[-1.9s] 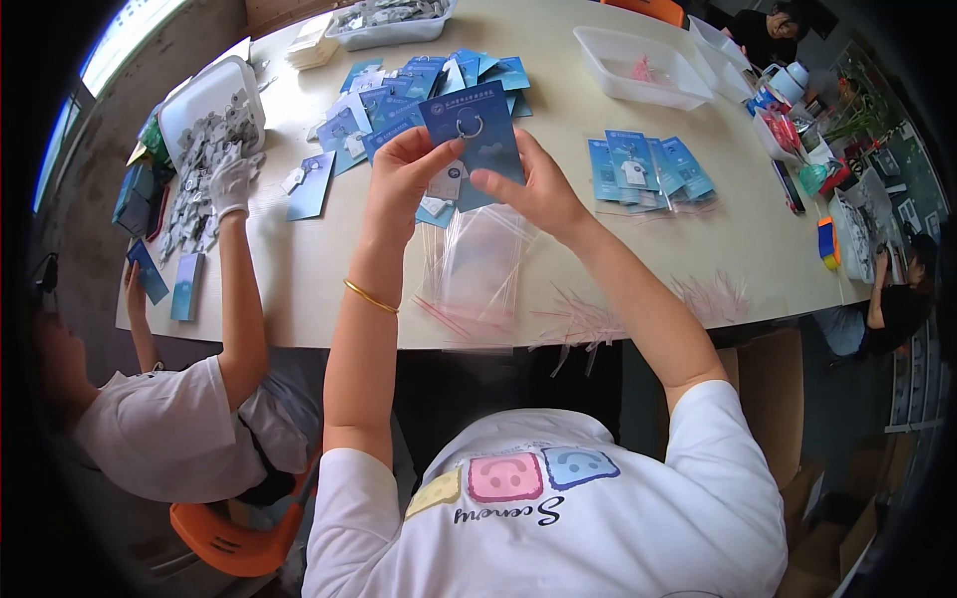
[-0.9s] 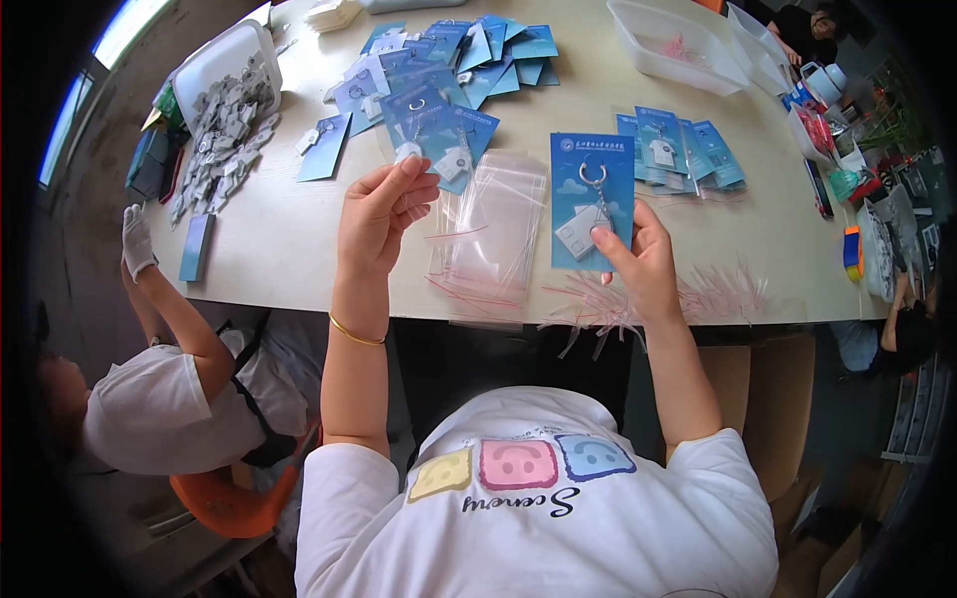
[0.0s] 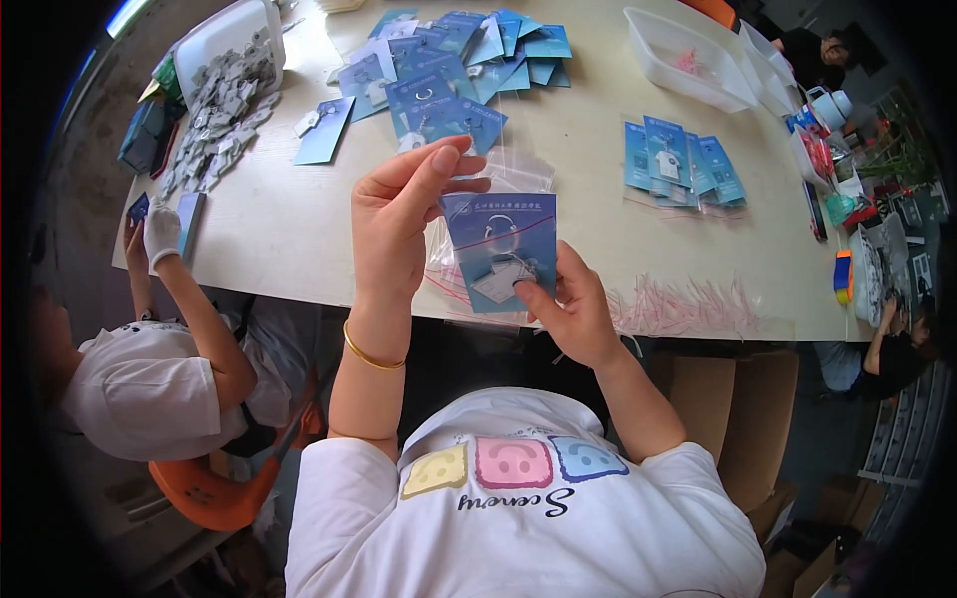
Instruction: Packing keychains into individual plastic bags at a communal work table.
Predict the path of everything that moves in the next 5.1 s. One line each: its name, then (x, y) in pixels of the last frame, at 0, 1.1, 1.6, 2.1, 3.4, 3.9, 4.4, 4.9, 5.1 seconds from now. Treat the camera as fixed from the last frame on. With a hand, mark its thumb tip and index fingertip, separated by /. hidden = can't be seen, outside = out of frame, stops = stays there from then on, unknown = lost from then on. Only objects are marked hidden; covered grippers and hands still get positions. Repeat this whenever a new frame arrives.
blue keychain card: (504, 251) (502, 206) (469, 183) (746, 136) hidden hidden hidden hidden hidden
blue keychain card: (473, 127) (473, 127) (473, 127) (473, 127) (473, 127) (473, 127) (473, 127) (449, 140) (428, 113)
clear plastic bag: (476, 191) (503, 207) (475, 186) (746, 136) hidden hidden hidden hidden hidden
clear plastic bag: hidden hidden hidden (480, 240) (464, 223) (425, 217) (417, 225) (394, 236) (364, 212)
bagged blue keychain card: (667, 155) (667, 155) (667, 155) (667, 155) (668, 164) (679, 163) (715, 136) hidden hidden
left hand: (443, 148)/(461, 140) (500, 223)/(497, 201) (504, 247)/(501, 214) (462, 233)/(432, 205) (440, 220)/(437, 220) (408, 233)/(409, 230) (402, 234)/(408, 229) (383, 238)/(390, 234) (365, 204)/(370, 197)
right hand: (523, 282)/(526, 256) (535, 254)/(536, 221) (549, 250)/(546, 226) (741, 170)/(748, 156) (658, 160)/(688, 146) (687, 161)/(712, 145) (705, 150)/(723, 143) (484, 123)/(498, 116) (482, 108)/(491, 102)

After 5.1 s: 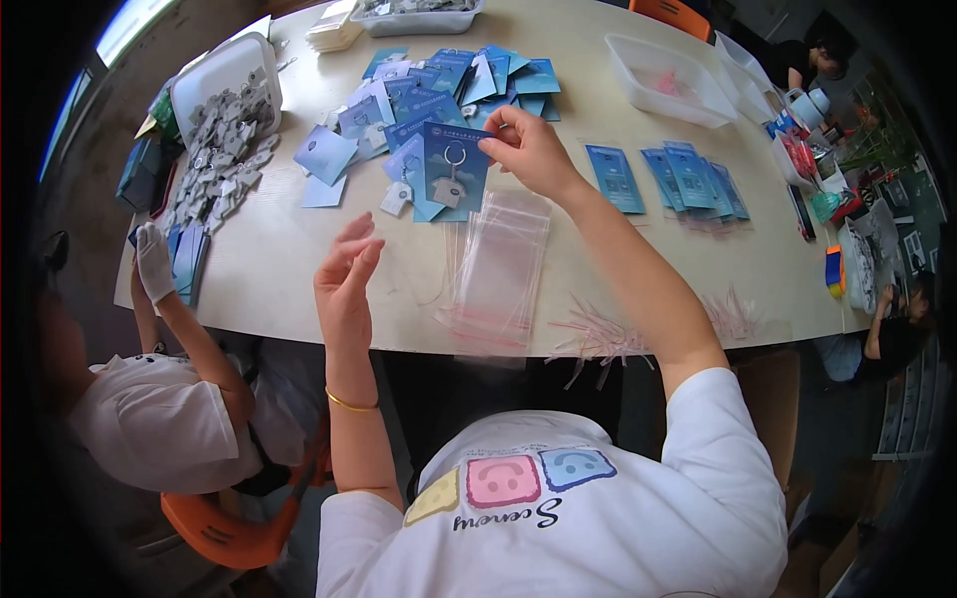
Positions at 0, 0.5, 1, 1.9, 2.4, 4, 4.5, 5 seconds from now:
blue keychain card: (455, 167) (538, 179) (535, 249) (532, 223) (526, 201) hidden hidden hidden
blue keychain card: (405, 167) (405, 167) (405, 167) (405, 167) (405, 167) (502, 197) (598, 207) (523, 289)
clear plastic bag: (377, 254) (490, 201) (460, 165) (509, 213) (512, 206) hidden hidden hidden
clear plastic bag: hidden hidden hidden hidden hidden hidden (473, 272) (407, 205)
left hand: (376, 247)/(381, 240) (464, 175)/(477, 167) (429, 150)/(438, 139) (496, 205)/(503, 209) (514, 228)/(522, 233) (502, 228)/(500, 215) (473, 266)/(449, 267) (385, 191)/(397, 191)
right hand: (480, 149)/(488, 142) (535, 231)/(536, 221) (538, 291)/(537, 277) (538, 276)/(531, 250) (558, 258)/(557, 232) (527, 231)/(526, 222) (584, 245)/(584, 233) (550, 320)/(534, 300)

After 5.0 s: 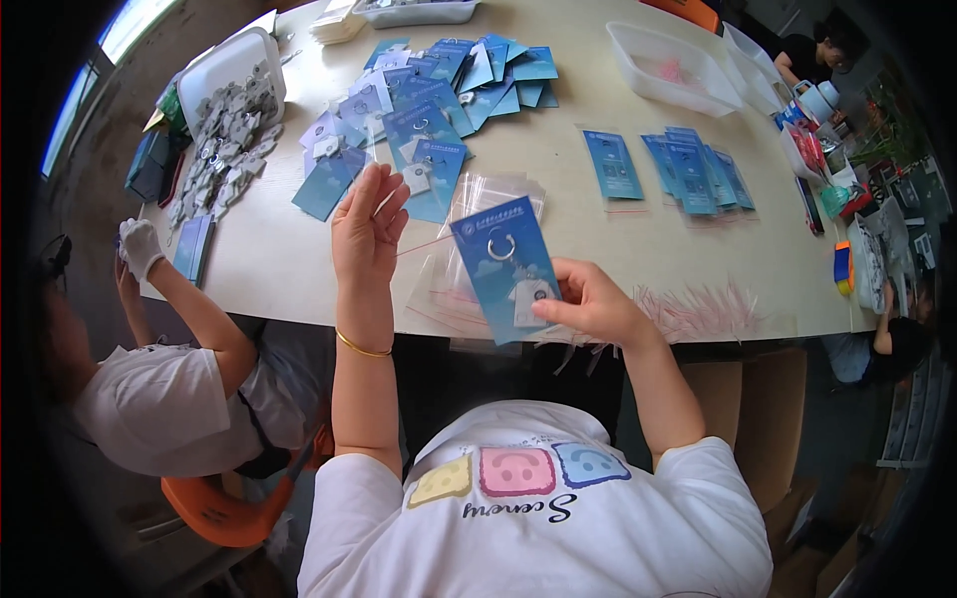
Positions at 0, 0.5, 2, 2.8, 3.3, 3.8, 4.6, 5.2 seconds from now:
blue keychain card: (507, 269) (483, 246) (482, 267) (503, 260) (494, 266) (479, 211) (669, 131) (657, 147)
blue keychain card: (432, 179) (432, 179) (432, 179) (432, 179) (432, 179) (432, 179) (432, 179) (422, 162)
clear plastic bag: (401, 187) (449, 175) (438, 209) (453, 196) (466, 208) (480, 214) (669, 131) (657, 147)
left hand: (379, 174)/(392, 174) (402, 152)/(426, 147) (417, 182)/(413, 166) (445, 186)/(436, 176) (474, 205)/(465, 190) (482, 215)/(480, 200) (434, 208)/(400, 182) (417, 161)/(390, 139)
right hand: (540, 304)/(525, 283) (502, 291)/(500, 270) (504, 305)/(503, 285) (541, 303)/(526, 275) (527, 303)/(514, 277) (523, 286)/(519, 259) (639, 156)/(655, 138) (446, 138)/(452, 126)

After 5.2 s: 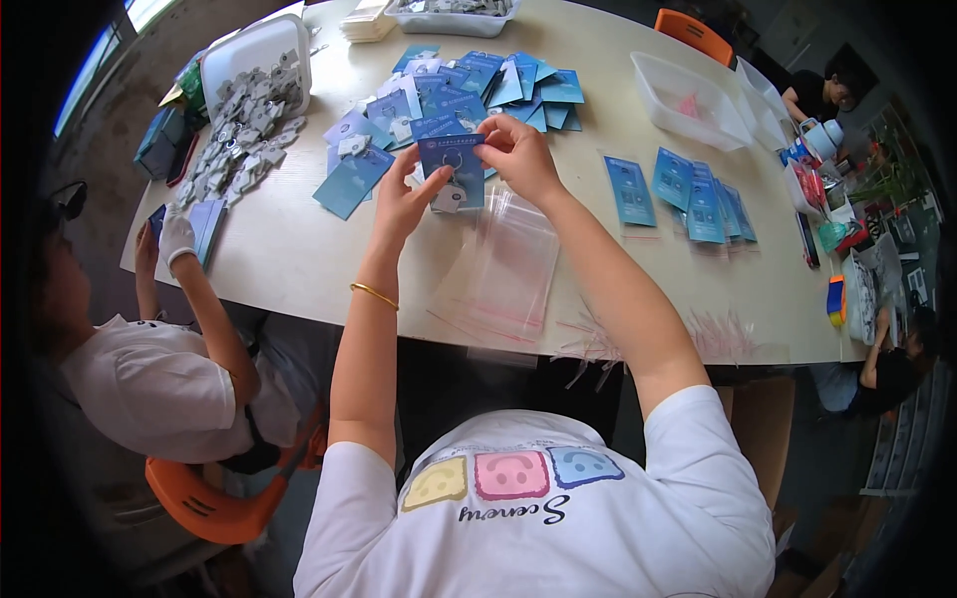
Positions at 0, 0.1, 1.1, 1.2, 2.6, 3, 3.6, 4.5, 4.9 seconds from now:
blue keychain card: (452, 172) (465, 174) (558, 288) (527, 317) (555, 317) (530, 301) (520, 305) (504, 255) (509, 227)
clear plastic bag: hidden hidden (442, 212) (466, 200) (466, 236) (487, 254) (477, 245) (501, 252) (510, 235)
left hand: (446, 171)/(419, 146) (455, 161)/(459, 156) (449, 204)/(447, 210) (449, 187)/(444, 188) (460, 232)/(449, 210) (474, 231)/(462, 204) (475, 237)/(459, 207) (491, 244)/(487, 225) (523, 276)/(526, 257)
right hand: (476, 151)/(482, 140) (490, 153)/(497, 138) (570, 310)/(563, 294) (540, 345)/(530, 327) (555, 348)/(551, 321) (538, 328)/(533, 303) (533, 333)/(524, 309) (533, 324)/(525, 303) (543, 292)/(543, 268)

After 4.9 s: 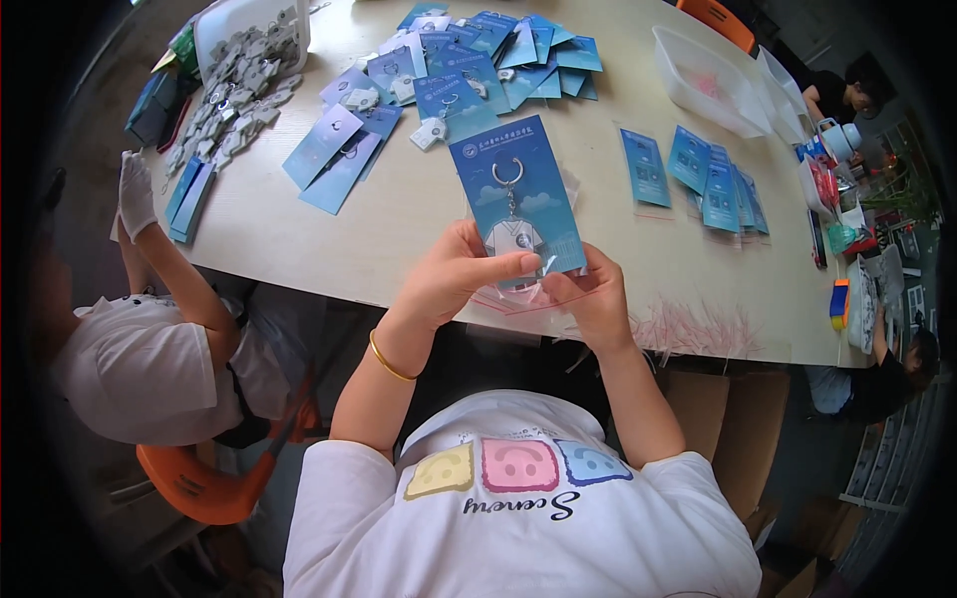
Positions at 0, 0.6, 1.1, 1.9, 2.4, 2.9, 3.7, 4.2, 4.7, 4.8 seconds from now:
blue keychain card: (517, 199) (669, 162) (671, 167) (671, 167) (671, 167) (671, 167) (671, 167) hidden hidden hidden
blue keychain card: (453, 108) (453, 108) (460, 107) (621, 173) (601, 197) (493, 248) (501, 187) (632, 167) (682, 172) (682, 172)
clear plastic bag: (517, 208) (669, 162) (671, 170) (671, 170) (671, 170) (671, 170) (671, 170) hidden hidden hidden
clear plastic bag: hidden hidden hidden (481, 226) (452, 210) (457, 140) (493, 167) (632, 167) (682, 175) (682, 175)
left hand: (532, 255)/(535, 233) (447, 155)/(428, 125) (438, 126)/(415, 113) (496, 234)/(462, 219) (452, 187)/(451, 192) (420, 128)/(443, 128) (501, 180)/(509, 181) (514, 148)/(497, 145) (469, 117)/(420, 97) (478, 118)/(435, 94)
right hand: (552, 273)/(552, 246) (617, 161)/(631, 139) (484, 133)/(489, 121) (614, 205)/(618, 191) (600, 235)/(603, 217) (505, 291)/(505, 261) (535, 265)/(538, 240) (640, 206)/(645, 184) (562, 195)/(569, 177) (547, 175)/(553, 160)

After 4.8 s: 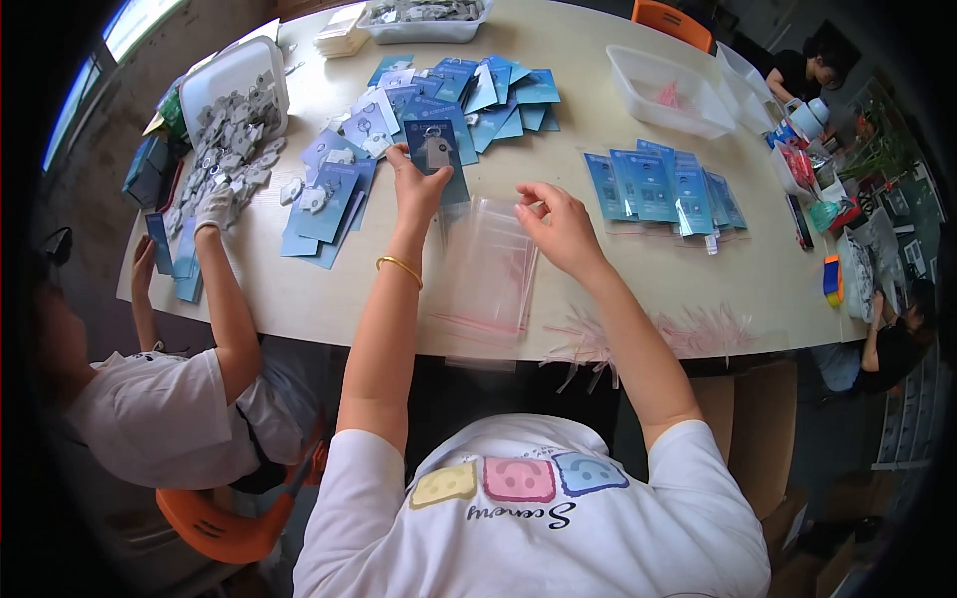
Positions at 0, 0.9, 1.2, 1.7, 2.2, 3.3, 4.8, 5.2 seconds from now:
blue keychain card: (437, 160) (580, 203) (519, 231) (599, 173) (557, 323) (485, 320) (687, 149) (702, 190)
blue keychain card: hidden hidden hidden hidden (332, 205) (332, 205) (322, 196) (323, 166)
clear plastic bag: hidden (477, 275) (481, 268) (463, 240) (455, 214) (482, 310) (687, 149) (702, 191)
left hand: (449, 165)/(408, 147) (471, 264)/(457, 263) (451, 222)/(466, 223) (466, 254)/(474, 251) (434, 217)/(449, 212) (457, 275)/(507, 225) (344, 195)/(291, 170) (352, 191)/(305, 143)
right hand: (515, 211)/(521, 196) (579, 248)/(577, 225) (540, 268)/(526, 246) (587, 231)/(579, 204) (575, 351)/(520, 333) (533, 331)/(502, 301) (689, 190)/(693, 168) (518, 503)/(474, 516)

